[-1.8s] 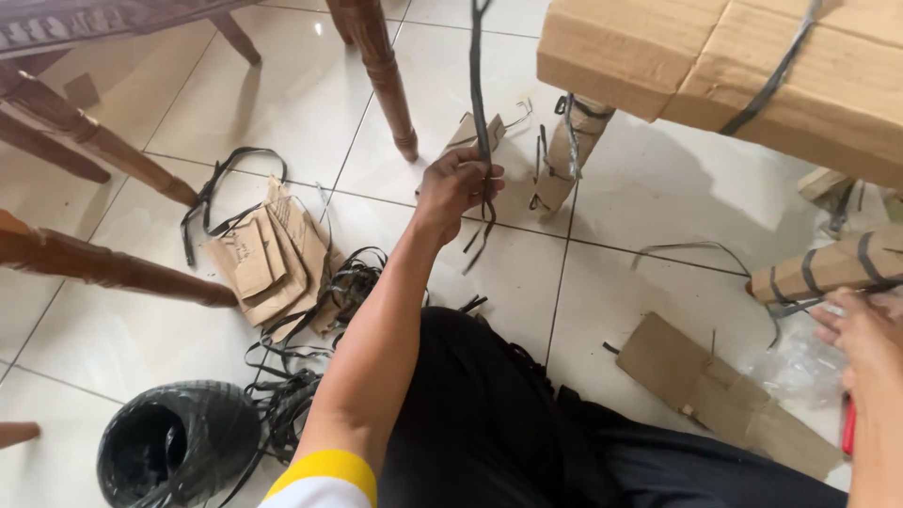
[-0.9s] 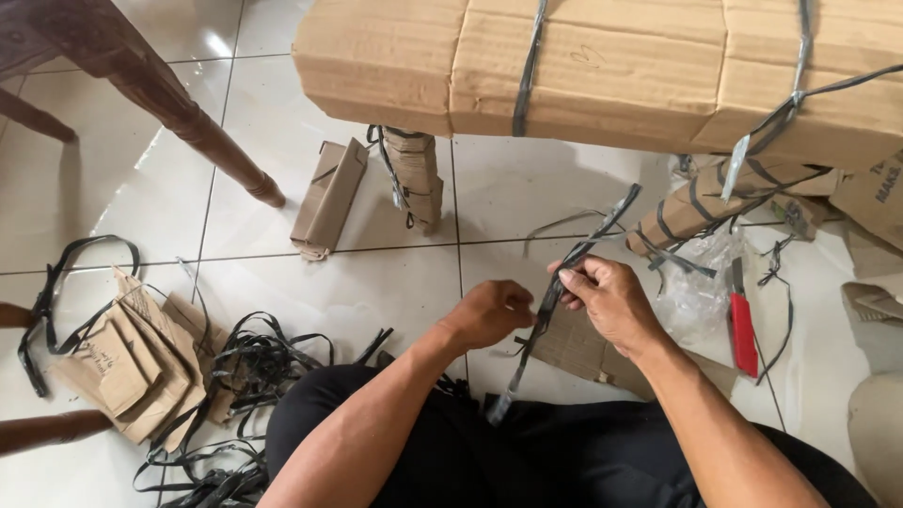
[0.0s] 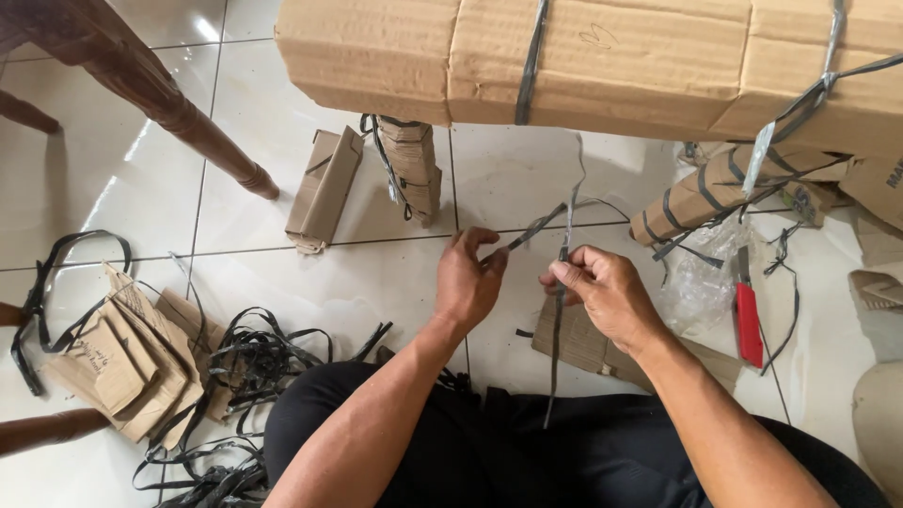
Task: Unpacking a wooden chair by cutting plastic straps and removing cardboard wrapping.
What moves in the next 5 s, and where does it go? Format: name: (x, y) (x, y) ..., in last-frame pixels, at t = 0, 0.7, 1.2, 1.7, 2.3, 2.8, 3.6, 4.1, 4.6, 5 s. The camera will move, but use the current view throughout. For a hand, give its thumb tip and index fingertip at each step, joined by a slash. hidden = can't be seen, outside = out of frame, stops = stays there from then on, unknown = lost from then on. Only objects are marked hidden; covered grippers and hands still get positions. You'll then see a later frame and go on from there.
cardboard-wrapped wooden chair: (600, 68) (600, 68) (600, 68) (600, 68) (600, 68) (600, 68) (632, 46) (616, 54) stops
wide black plastic strap: (497, 257) (530, 236) stops
thin black plastic strap: (562, 275) (544, 270) (546, 274) (543, 267) (479, 270) (522, 257) (591, 264) (545, 211) (440, 177) (448, 254)
thin black plastic strap: hidden hidden hidden hidden (674, 433) (570, 287) stops
left hand: (504, 252)/(497, 240) (539, 259)/(535, 261) (541, 271)/(537, 270) (532, 273)/(527, 272) (441, 250)/(427, 259) (510, 256)/(515, 258) (438, 178)/(422, 152) (379, 196)/(391, 170) (398, 199)/(406, 198) (423, 246)/(430, 259)
right hand: (554, 261)/(552, 270) (551, 271)/(544, 274) (553, 273)/(544, 274) (555, 272)/(550, 267) (760, 281)/(748, 279) (540, 275)/(521, 276) (579, 248)/(577, 252) (545, 211)/(543, 210) (491, 201)/(485, 182) (476, 228)/(476, 243)

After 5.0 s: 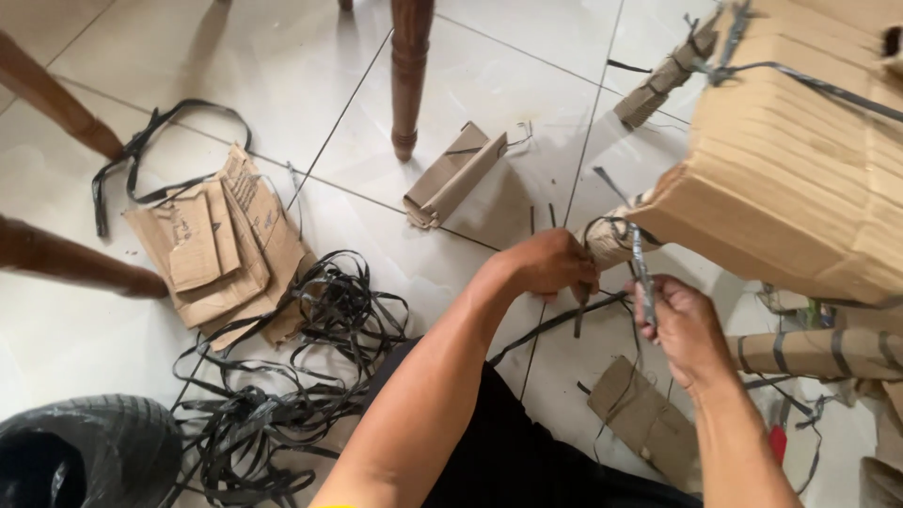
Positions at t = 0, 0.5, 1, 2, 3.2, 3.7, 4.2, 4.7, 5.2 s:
thin black plastic strap: (610, 294) (623, 307) (616, 307) (610, 291) (627, 280) (637, 286) (618, 283) (625, 275) (620, 261)
left hand: (600, 278)/(592, 291) (621, 283)/(625, 296) (617, 284)/(605, 297) (606, 287)/(604, 300) (620, 275)/(618, 294) (651, 282)/(654, 296) (615, 280)/(623, 293) (614, 272)/(609, 287) (587, 241)/(590, 266)
right hand: (644, 283)/(634, 295) (611, 316)/(604, 324) (639, 310)/(629, 314) (623, 301)/(615, 298) (640, 287)/(641, 277) (648, 292)/(642, 289) (620, 299)/(619, 282) (693, 285)/(669, 303) (691, 267)/(688, 281)

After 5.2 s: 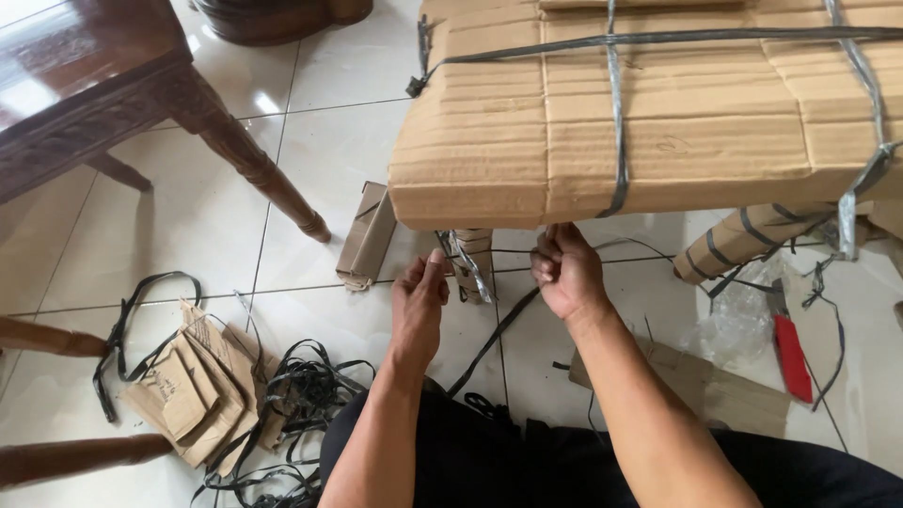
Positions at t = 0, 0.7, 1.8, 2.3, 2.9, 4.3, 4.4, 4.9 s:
thin black plastic strap: (483, 253) (465, 250) (484, 270) (487, 273) (485, 271) (480, 271) (477, 271) (472, 260)
left hand: (437, 252)/(452, 272) (423, 252)/(433, 270) (444, 269)/(441, 283) (482, 266)/(482, 271) (497, 268)/(497, 273) (476, 265)/(471, 278) (475, 267)/(472, 281) (468, 257)/(470, 265)
right hand: (558, 225)/(556, 240) (481, 262)/(485, 285) (521, 285)/(514, 303) (510, 290)/(505, 304) (499, 289)/(503, 273) (506, 286)/(498, 277) (508, 285)/(500, 273) (487, 257)/(487, 258)

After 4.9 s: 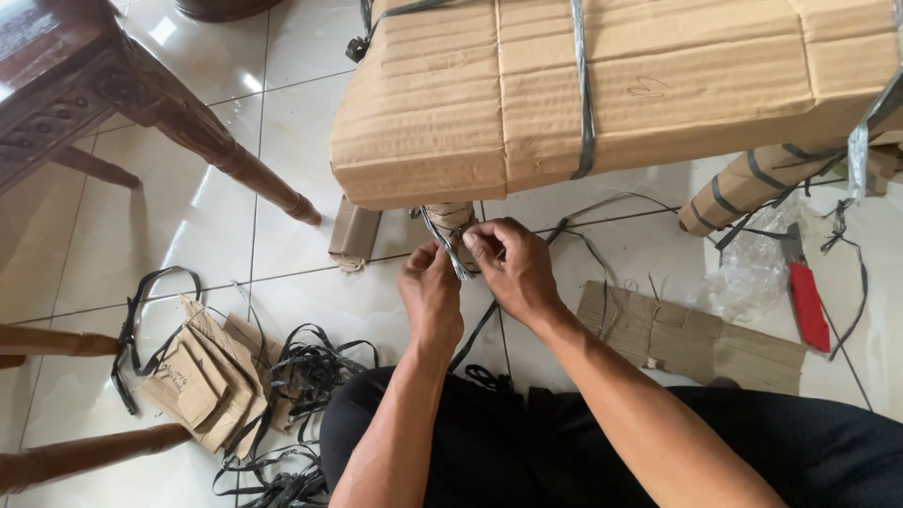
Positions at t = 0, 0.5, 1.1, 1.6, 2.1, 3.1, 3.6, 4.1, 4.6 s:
left hand: (451, 234)/(455, 242) (455, 235)/(456, 237) (460, 235)/(458, 232) (461, 242)/(460, 237) (449, 249)/(454, 244) (436, 236)/(438, 247) (366, 228)/(380, 222) (463, 254)/(421, 202) (476, 265)/(468, 244)
right hand: (468, 234)/(469, 234) (482, 237)/(476, 230) (468, 240)/(463, 232) (461, 237)/(462, 235) (462, 238)/(465, 239) (465, 220)/(461, 238) (557, 198)/(551, 200) outside (823, 171)/(854, 127)

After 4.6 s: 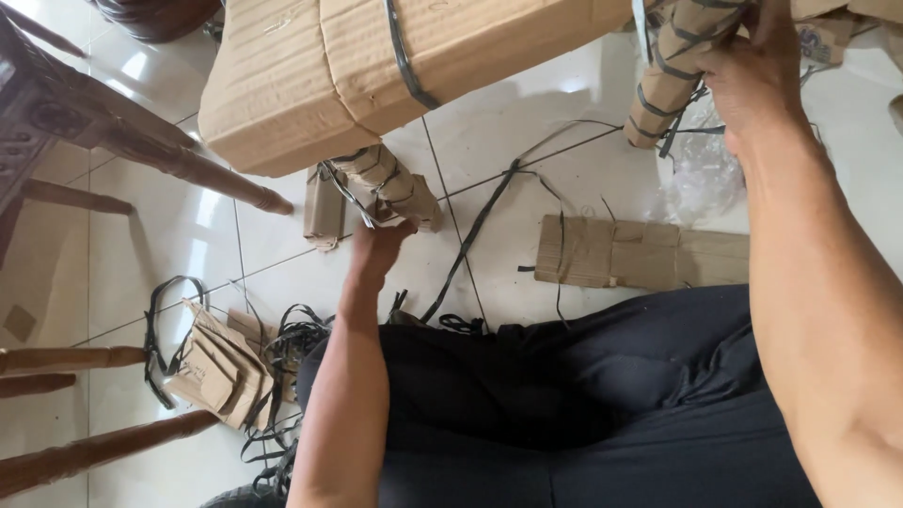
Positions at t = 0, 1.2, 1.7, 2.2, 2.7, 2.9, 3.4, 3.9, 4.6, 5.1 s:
thin black plastic strap: (562, 233) (562, 233) (569, 177) (497, 183) (428, 189) (424, 216) (419, 235) (419, 236) (421, 229) (411, 229)
left hand: (417, 219)/(408, 201) (449, 262)/(427, 270) (403, 230)/(398, 221) (391, 215)/(389, 206) (387, 221)/(387, 223) (397, 247)/(404, 248) (428, 225)/(433, 229) (422, 224)/(426, 235) (409, 229)/(417, 233) (420, 226)/(419, 233)
right hand: (696, 52)/outside (551, 205)/(580, 215) (568, 165)/(568, 170) (444, 171)/(446, 173) (450, 194)/(447, 203) (446, 228)/(436, 227) (433, 244)/(429, 240) (427, 245)/(435, 257) (449, 223)/(442, 214) (421, 218)/(414, 213)

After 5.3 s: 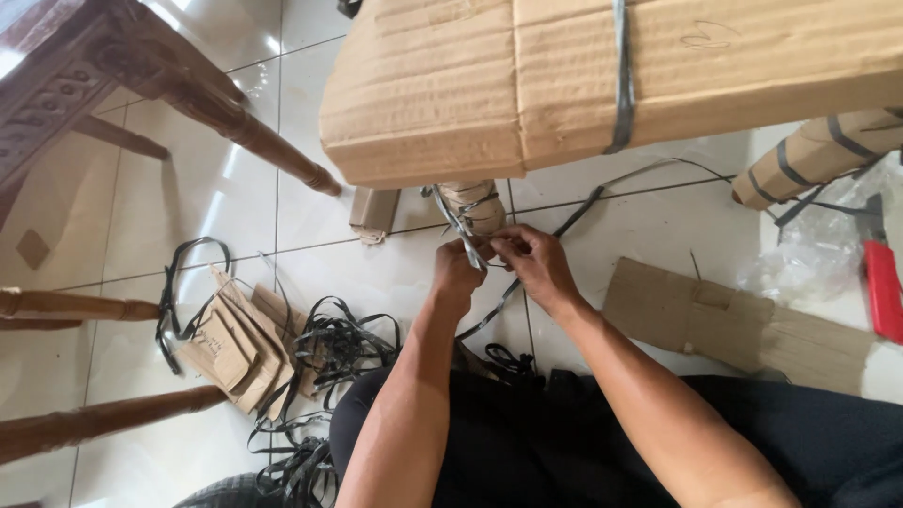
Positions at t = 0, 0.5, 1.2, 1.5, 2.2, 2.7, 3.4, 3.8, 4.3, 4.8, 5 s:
thin black plastic strap: (488, 251) (498, 253) (504, 265) (503, 266) (491, 254) (494, 255) (492, 256) (492, 249) (478, 227) (487, 228) (489, 232)
left hand: (497, 250)/(495, 250) (489, 242)/(494, 250) (490, 248)/(499, 260) (490, 247)/(498, 257) (485, 247)/(487, 243) (490, 250)/(495, 240) (489, 247)/(494, 244) (487, 241)/(485, 238) (462, 236)/(468, 234) (476, 240)/(481, 241) (477, 233)/(483, 251)
right hand: (493, 241)/(493, 234) (507, 252)/(507, 240) (510, 243)/(505, 247) (508, 246)/(505, 252) (500, 241)/(496, 236) (498, 242)/(495, 235) (499, 236)/(498, 236) (511, 223)/(511, 239) (509, 202)/(510, 217) (500, 239)/(515, 241) (502, 228)/(513, 238)

